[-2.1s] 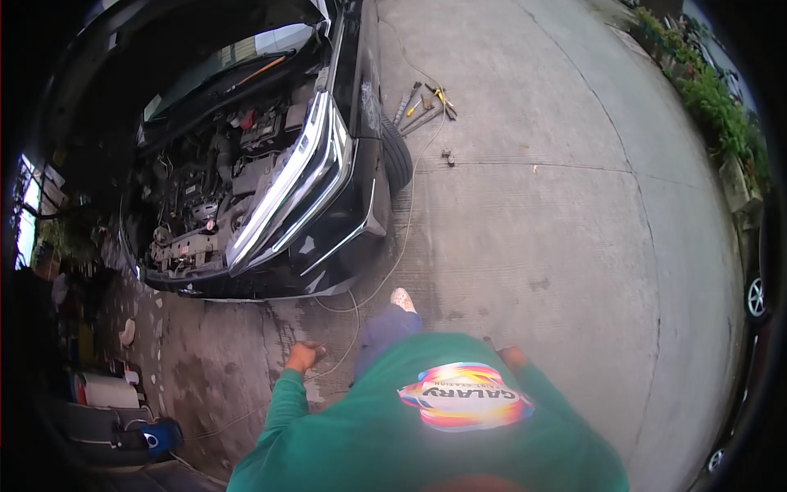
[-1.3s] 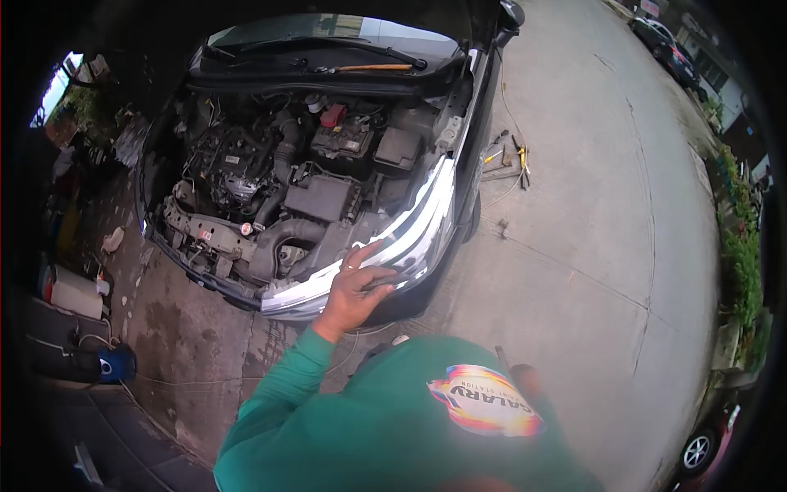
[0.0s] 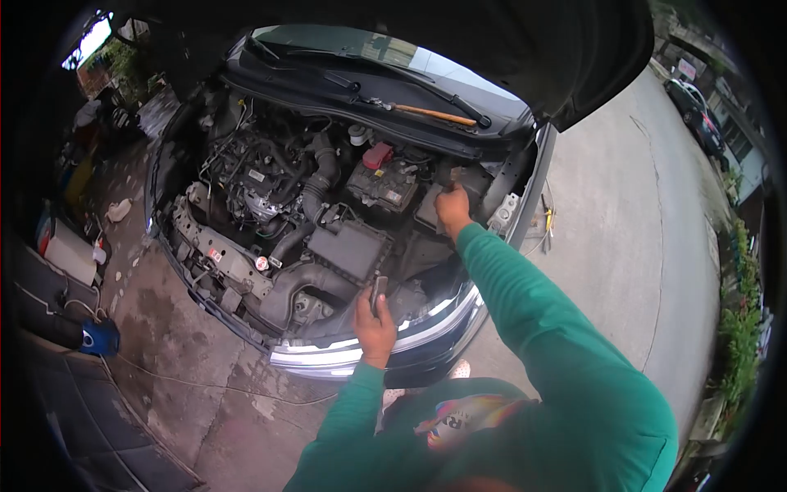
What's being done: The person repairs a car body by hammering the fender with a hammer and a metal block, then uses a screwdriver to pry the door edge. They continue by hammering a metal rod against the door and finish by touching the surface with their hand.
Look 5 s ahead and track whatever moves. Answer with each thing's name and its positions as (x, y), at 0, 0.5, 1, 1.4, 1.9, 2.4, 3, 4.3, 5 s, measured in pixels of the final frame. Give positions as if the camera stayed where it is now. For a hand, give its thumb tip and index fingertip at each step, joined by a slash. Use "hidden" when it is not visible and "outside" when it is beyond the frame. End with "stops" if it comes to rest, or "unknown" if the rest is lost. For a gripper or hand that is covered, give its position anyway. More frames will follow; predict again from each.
wooden-handled ball-peen hammer: (428, 113) (428, 113) (428, 113) (424, 112) (428, 93) (528, 234) (541, 304) (530, 272) (527, 275)
metal dolly block: (379, 293) (381, 292) (382, 291) (384, 293) (387, 293) (400, 294) (544, 244) (536, 232) (538, 231)
flat metal bar: (448, 188) (450, 198) (447, 211) (447, 211) (447, 211) (447, 211) hidden hidden hidden
left hand: (382, 293)/(373, 285) (385, 293)/(374, 283) (384, 293)/(376, 284) (389, 292)/(378, 285) (393, 292)/(381, 285) (403, 296)/(395, 287) (545, 246)/(545, 237) (538, 230)/(534, 222) (539, 229)/(536, 222)
right hand: (439, 193)/(442, 182) (444, 201)/(451, 184) (433, 146)/(435, 142) (437, 109)/(438, 108) (441, 96)/(445, 90) (541, 261)/(547, 248) (550, 307)/(546, 303) (541, 275)/(536, 269) (539, 276)/(533, 270)

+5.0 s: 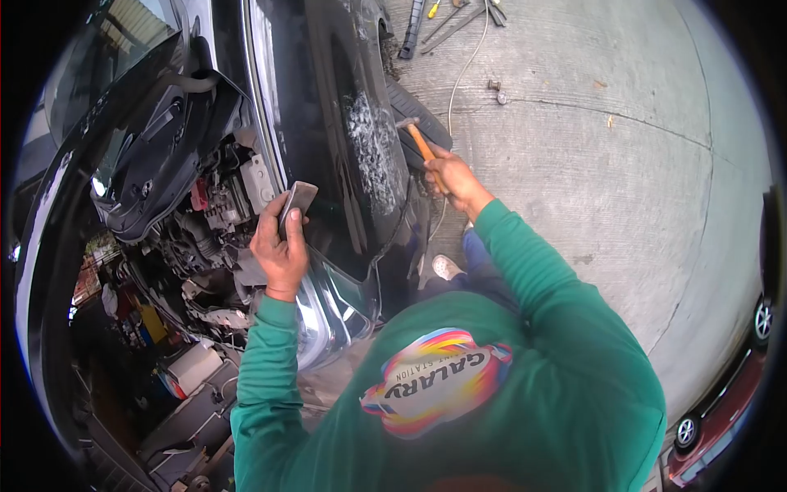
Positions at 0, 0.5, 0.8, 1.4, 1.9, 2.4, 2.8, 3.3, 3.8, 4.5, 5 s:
wooden-handled ball-peen hammer: (425, 150) (446, 139) (453, 141) (445, 138) (435, 140) (427, 143) (417, 146) (420, 150) (431, 141) (419, 138) (418, 140)
metal dolly block: (299, 203) (298, 202) (291, 192) (282, 69) (324, 57) (395, 90) (401, 92) (404, 92) (346, 34) (295, 25) (337, 30)
left hand: (294, 205)/(287, 190) (292, 206)/(285, 191) (286, 194)/(280, 180) (290, 75)/(272, 59) (332, 65)/(316, 50) (400, 89)/(390, 80) (403, 91)/(398, 83) (406, 91)/(401, 83) (350, 43)/(342, 22) (299, 43)/(285, 24) (336, 44)/(331, 24)
right hand: (429, 159)/(427, 140) (441, 147)/(438, 129) (457, 146)/(448, 130) (461, 146)/(443, 136) (450, 153)/(437, 138) (448, 157)/(433, 145) (444, 158)/(423, 146) (444, 161)/(424, 148) (446, 155)/(437, 144) (444, 152)/(426, 142) (445, 151)/(424, 140)

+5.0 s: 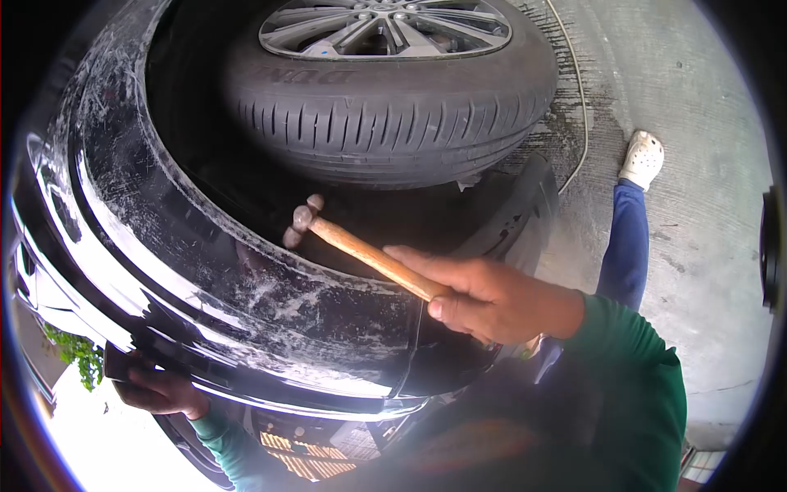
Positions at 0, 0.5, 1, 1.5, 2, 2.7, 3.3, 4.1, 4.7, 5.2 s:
wooden-handled ball-peen hammer: (379, 261) (496, 198) (471, 225) (438, 286) (325, 273) (192, 163) (130, 42) (182, 36) (700, 276) hidden
metal dolly block: (119, 364) (120, 365) (121, 364) (121, 361) (122, 361) (115, 371) (112, 375) (114, 373) (115, 403) (125, 419)
left hand: (134, 353)/(112, 354) (130, 365)/(112, 349) (130, 365)/(112, 348) (130, 371)/(113, 364) (128, 370)/(108, 361) (118, 383)/(104, 361) (118, 385)/(105, 366) (118, 384)/(106, 363) (122, 406)/(108, 396) (133, 421)/(117, 410)
right hand: (437, 308)/(393, 254) (522, 296)/(502, 226) (512, 300)/(483, 243) (493, 332)/(453, 275) (360, 360)/(361, 255) (217, 226)/(214, 128) (135, 83)/(136, 12) (181, 66)/(185, 17) (694, 315)/(709, 289) (655, 491)/(678, 474)

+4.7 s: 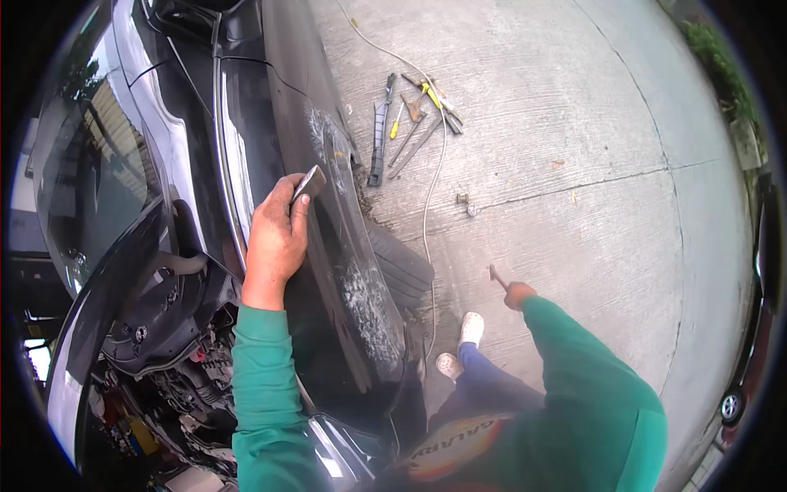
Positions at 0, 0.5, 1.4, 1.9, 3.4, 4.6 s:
wooden-handled ball-peen hammer: (504, 285) (538, 216) outside hidden outside (352, 92)
metal dolly block: (309, 186) (315, 196) (308, 162) (321, 152) (475, 34) (363, 149)
left hand: (305, 194)/(304, 177) (311, 206)/(305, 186) (305, 172)/(294, 158) (321, 152)/(313, 152) (469, 19)/(476, 39) (357, 138)/(353, 162)
right hand: (510, 294)/(512, 290) (607, 383)/(608, 374) outside unknown

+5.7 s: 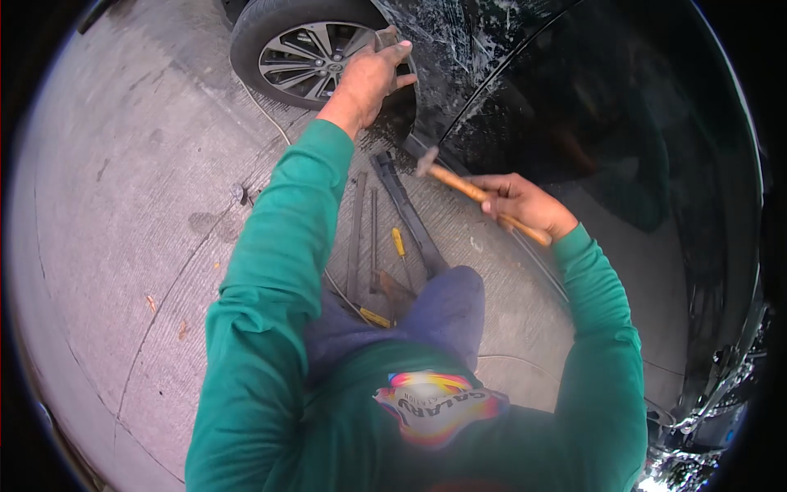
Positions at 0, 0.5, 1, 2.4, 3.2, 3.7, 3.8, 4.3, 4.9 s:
wooden-handled ball-peen hammer: (480, 196) (476, 201) (459, 248) (468, 191) (476, 203) (488, 210) (502, 192) (501, 213) (508, 206)
right hand: (483, 203)/(463, 179) (475, 209)/(455, 183) (468, 244)/(442, 226) (465, 193)/(454, 176) (480, 212)/(458, 190) (495, 224)/(466, 192) (509, 204)/(482, 174) (512, 227)/(478, 193) (517, 204)/(488, 170)

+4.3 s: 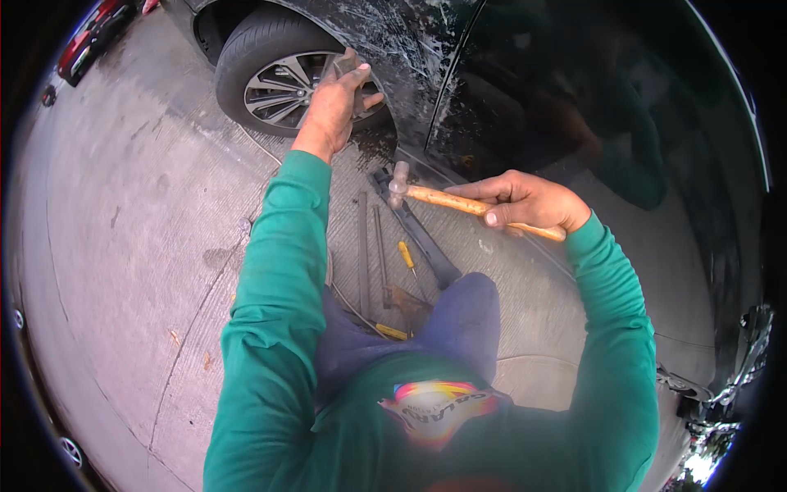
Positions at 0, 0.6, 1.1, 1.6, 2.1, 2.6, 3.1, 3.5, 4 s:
wooden-handled ball-peen hammer: (473, 208) (480, 199) (466, 249) (513, 354) hidden hidden hidden hidden hidden
metal dolly block: (347, 66) (347, 66) (353, 80) (399, 121) (446, 168) (442, 145) (445, 150) (446, 156) hidden
left hand: (363, 64)/(352, 52) (365, 63)/(355, 49) (363, 68)/(355, 52) (454, 107)/(431, 56) (446, 168)/(465, 111) (439, 152)/(442, 89) (434, 163)/(443, 103) (445, 163)/(449, 104) (445, 165)/(464, 113)
right hand: (486, 220)/(448, 192) (488, 196)/(456, 168) (477, 271)/(450, 236) (504, 362)/(506, 354) (471, 363)/(470, 358) (487, 343)/(488, 347) (486, 348)/(487, 351) (480, 359)/(481, 361) (475, 372)/(476, 373)

